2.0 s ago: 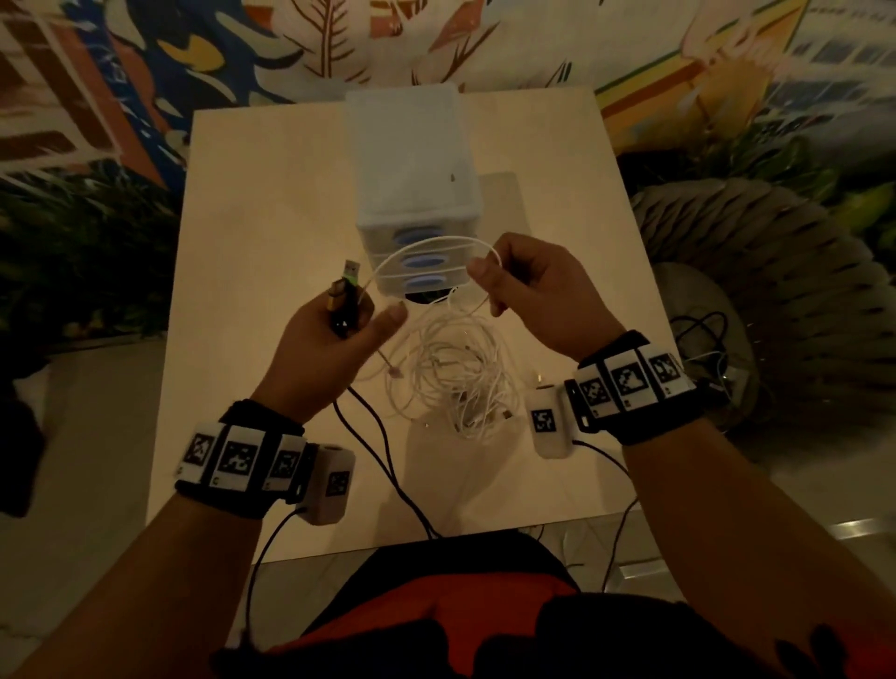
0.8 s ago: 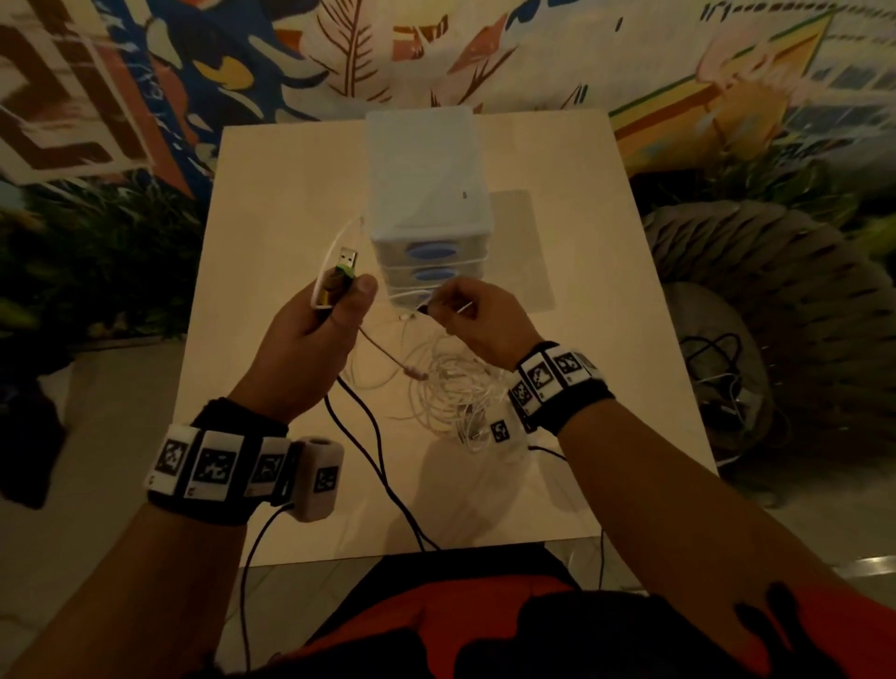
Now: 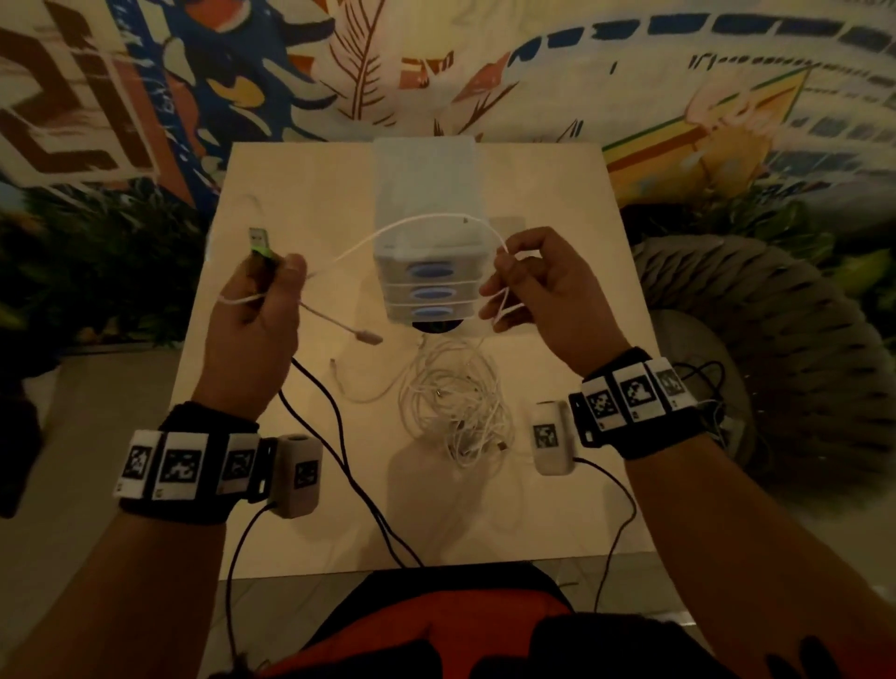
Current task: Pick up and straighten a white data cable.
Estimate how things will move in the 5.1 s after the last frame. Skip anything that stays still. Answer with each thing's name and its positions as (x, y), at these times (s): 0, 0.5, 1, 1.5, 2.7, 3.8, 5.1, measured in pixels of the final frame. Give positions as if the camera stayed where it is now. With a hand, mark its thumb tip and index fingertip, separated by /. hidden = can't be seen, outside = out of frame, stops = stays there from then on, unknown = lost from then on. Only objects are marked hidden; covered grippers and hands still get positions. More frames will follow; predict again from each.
bunch of black USB cables: (263, 269) (428, 332) (336, 259) (333, 289) (354, 298) (411, 322) (378, 274)
white data cable: (413, 220) (441, 245) (351, 265) (500, 293) (448, 308) (477, 354) (444, 435)
left hand: (298, 260)/(296, 295) (448, 334)/(448, 345) (364, 242)/(360, 290) (373, 295)/(329, 321) (428, 331)/(369, 328) (440, 326)/(453, 335) (397, 248)/(424, 284)
right hand: (505, 257)/(505, 258) (474, 238)/(485, 230) (440, 361)/(441, 395) (736, 267)/(735, 318) (510, 312)/(506, 343) (466, 322)/(452, 358) (448, 415)/(430, 420)

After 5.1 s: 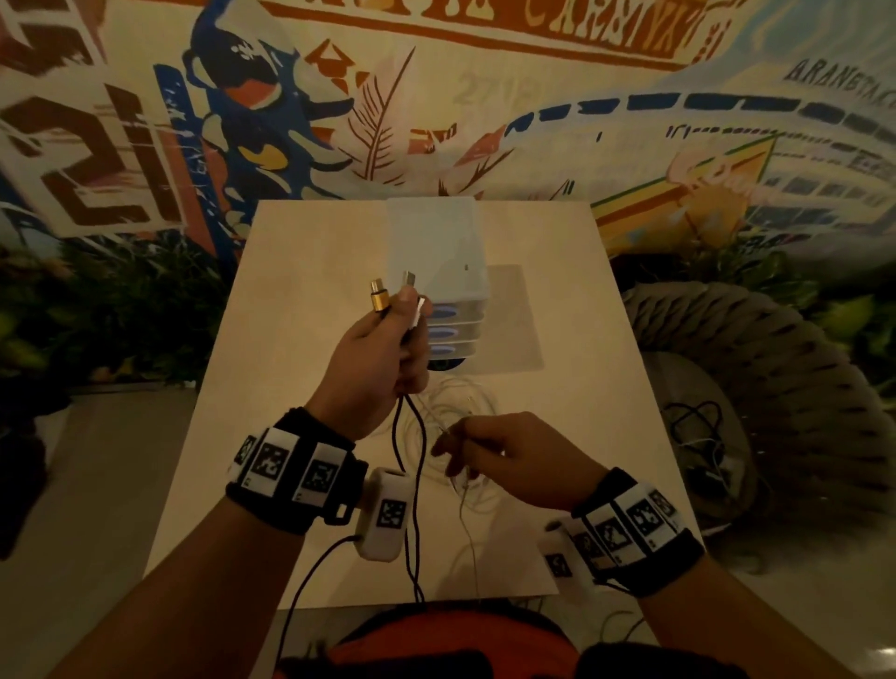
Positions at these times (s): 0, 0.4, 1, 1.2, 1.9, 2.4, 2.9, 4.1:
bunch of black USB cables: (392, 311) (437, 336) (413, 363) (415, 366) (377, 365) (373, 373) (442, 371) (463, 431)
white data cable: (448, 455) (445, 512) (454, 521) (443, 452) (436, 500) (408, 510) hidden hidden
white data cable: hidden hidden hidden hidden (500, 464) (525, 477) (530, 413) (565, 459)
tangle of white cables: (455, 427) (455, 427) (455, 427) (455, 427) (455, 427) (455, 427) (455, 427) (496, 425)
left hand: (409, 290)/(431, 320) (473, 350)/(481, 365) (431, 314)/(450, 352) (448, 345)/(455, 352) (396, 348)/(403, 361) (391, 368)/(400, 385) (467, 364)/(486, 373) (483, 442)/(483, 443)
right hand: (451, 438)/(435, 444) (465, 320)/(450, 254) (415, 455)/(414, 383) (432, 442)/(429, 465) (494, 448)/(480, 465) (528, 442)/(538, 446) (523, 386)/(531, 377) (578, 436)/(570, 442)

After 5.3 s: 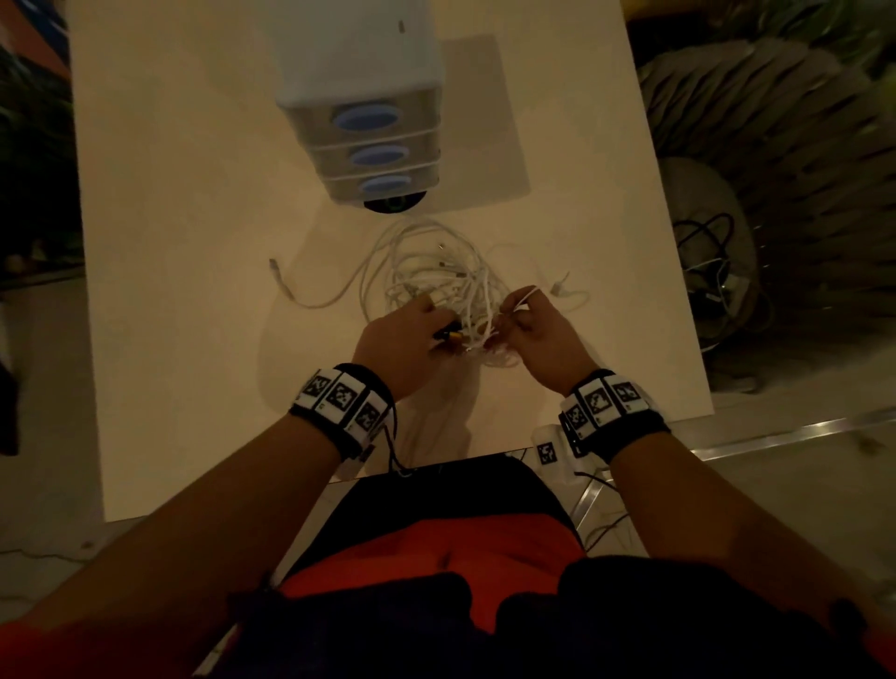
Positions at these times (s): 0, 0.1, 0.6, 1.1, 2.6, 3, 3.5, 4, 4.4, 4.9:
bunch of black USB cables: (445, 332) (433, 312) (406, 292) (414, 300) (328, 177) (320, 189) (379, 193) (316, 130) (110, 67) (89, 106)
white data cable: (518, 304) (518, 298) (505, 286) (491, 283) (439, 182) (414, 91) (433, 27) (389, 106) (359, 127) (397, 77)
left hand: (459, 341)/(452, 327) (460, 323)/(449, 318) (446, 296)/(429, 310) (456, 319)/(429, 292) (384, 194)/(379, 132) (403, 217)/(378, 153) (420, 207)/(418, 202) (379, 113)/(390, 107) outside/(208, 28) (153, 58)/(152, 153)
right hand: (499, 319)/(504, 315) (498, 312)/(502, 309) (490, 292)/(494, 286) (498, 262)/(495, 274) (416, 253)/(419, 241) (421, 120)/(419, 139) (455, 56)/(454, 76) (398, 189)/(393, 195) (481, 171)/(480, 194) (538, 162)/(549, 208)

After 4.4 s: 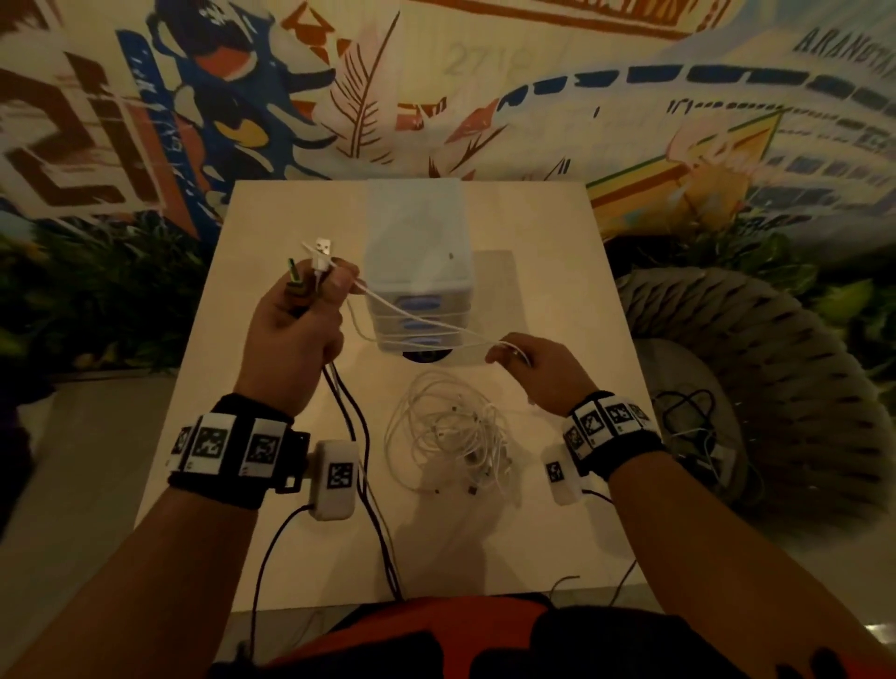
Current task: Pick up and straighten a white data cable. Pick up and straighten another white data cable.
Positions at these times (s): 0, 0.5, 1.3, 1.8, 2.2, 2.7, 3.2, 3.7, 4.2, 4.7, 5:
bunch of black USB cables: (304, 291) (273, 299) (417, 332) (401, 313) (337, 244) (167, 224) (249, 280) (330, 335) (303, 375) (317, 393) (324, 397)
white data cable: (420, 319) (449, 298) (489, 319) (501, 388) (437, 297) (413, 384) (380, 564) (400, 479) (365, 526) (349, 538) (343, 538)
left hand: (343, 264)/(356, 276) (316, 279)/(295, 325) (451, 326)/(462, 344) (433, 299)/(459, 314) (363, 212)/(409, 246) (182, 165)/(241, 211) (285, 237)/(324, 283) (357, 310)/(397, 319) (334, 357)/(352, 387) (345, 380)/(358, 410) (348, 389)/(360, 416)
right hand: (496, 347)/(494, 362) (534, 351)/(542, 380) (515, 320)/(513, 304) (505, 286)/(506, 304) (452, 300)/(460, 346) (572, 488)/(599, 519) (556, 634)/(551, 638) (359, 431)/(374, 481) (449, 549)/(442, 553) (426, 496)/(432, 491) (440, 494)/(450, 496)

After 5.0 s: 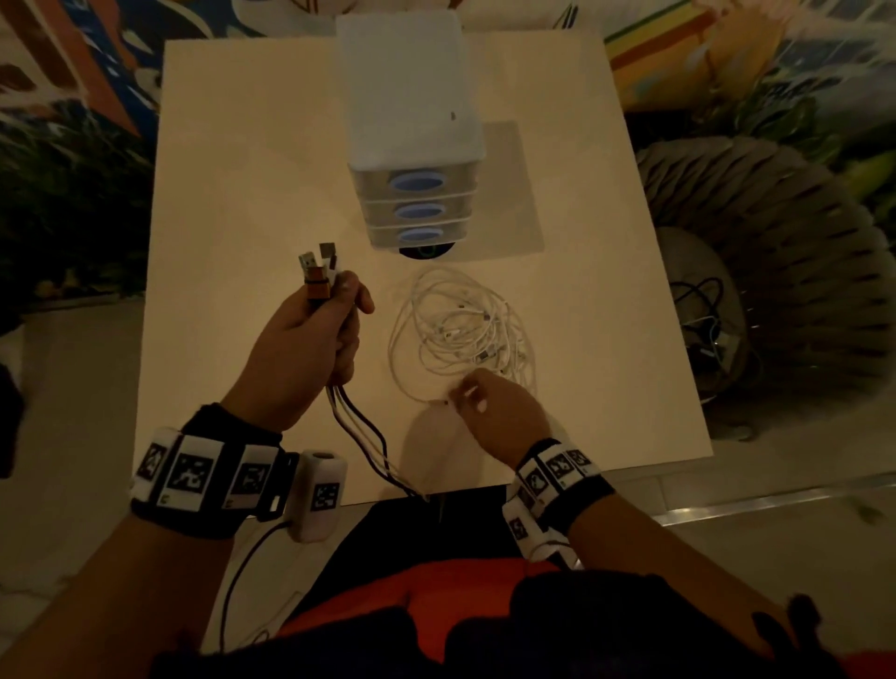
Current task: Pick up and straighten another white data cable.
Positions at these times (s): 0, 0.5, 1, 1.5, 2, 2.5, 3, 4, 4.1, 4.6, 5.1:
bunch of black USB cables: (319, 291) (348, 286) (377, 287) (397, 262) (476, 263) (479, 274) (475, 283) (435, 224) (423, 210) (350, 179) (397, 218)
white data cable: (361, 441) (372, 433) (385, 433) (395, 404) hidden hidden hidden hidden hidden hidden hidden
white data cable: (490, 353) (518, 348) (522, 339) (533, 317) (532, 281) (534, 290) (524, 296) (483, 253) (477, 255) (445, 178) (438, 241)
tangle of white cables: (459, 329) (477, 322) (483, 312) (486, 291) (534, 253) (544, 263) (534, 284) (504, 246) (486, 259) (462, 223) (446, 265)
left hand: (347, 281)/(365, 311) (372, 276)/(391, 305) (400, 276)/(414, 308) (419, 246)/(443, 260) (501, 258)/(511, 257) (505, 282)/(494, 297) (492, 284)/(496, 289) (467, 227)/(473, 229) (462, 206)/(468, 202) (413, 187)/(397, 163) (456, 248)/(447, 207)
right hand: (454, 394)/(464, 395) (498, 373)/(507, 378) (502, 357)/(520, 361) (525, 330)/(520, 328) (530, 298)/(524, 290) (525, 301)/(514, 288) (528, 305)/(516, 286) (489, 292)/(497, 269) (472, 288)/(472, 286) (472, 223)/(469, 225) (442, 285)/(435, 266)

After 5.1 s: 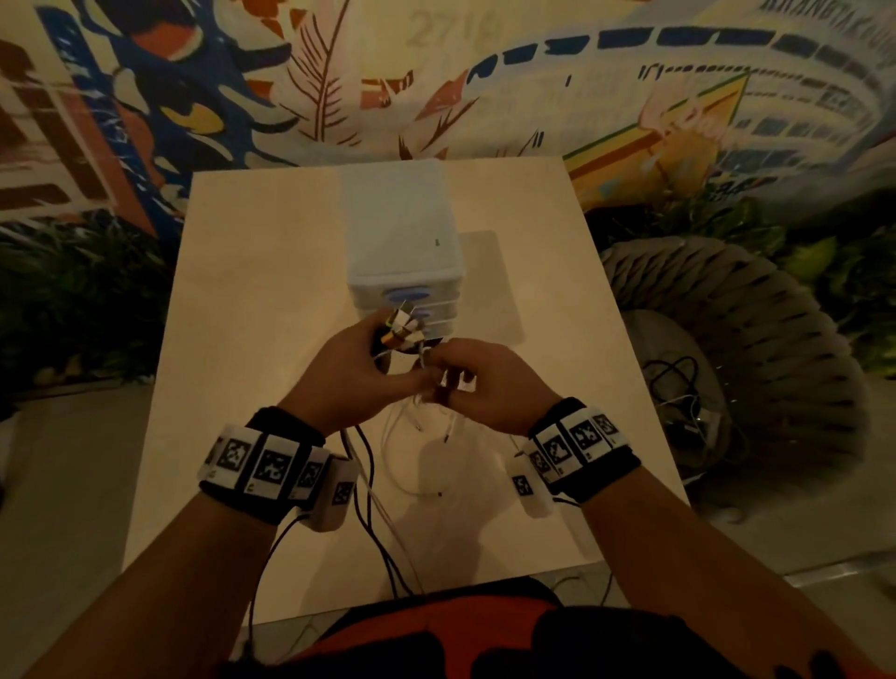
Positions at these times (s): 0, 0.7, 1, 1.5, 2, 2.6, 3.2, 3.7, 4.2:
bunch of black USB cables: (389, 340) (319, 302) (338, 317) (392, 331) (362, 312) (240, 289) (342, 331) (243, 302) (217, 299)
white data cable: (424, 357) (406, 336) (419, 319) (428, 340) (414, 337) (388, 309) (441, 380) (440, 297) (451, 314)
tangle of white cables: (427, 406) (433, 400) (439, 385) (441, 396) (439, 397) (453, 414) stops
left hand: (440, 364)/(432, 329) (379, 292)/(379, 305) (392, 302)/(390, 336) (440, 319)/(431, 350) (394, 309)/(370, 354) (299, 262)/(295, 308) (370, 321)/(345, 359) (277, 283)/(283, 328) (261, 270)/(279, 303)
right hand: (429, 390)/(423, 374) (433, 383)/(434, 389) (448, 318)/(444, 323) (433, 341)/(426, 343) (438, 360)/(442, 360) (461, 364)/(463, 372) (470, 316)/(457, 331) (581, 292)/(553, 330) (541, 371)/(573, 394)

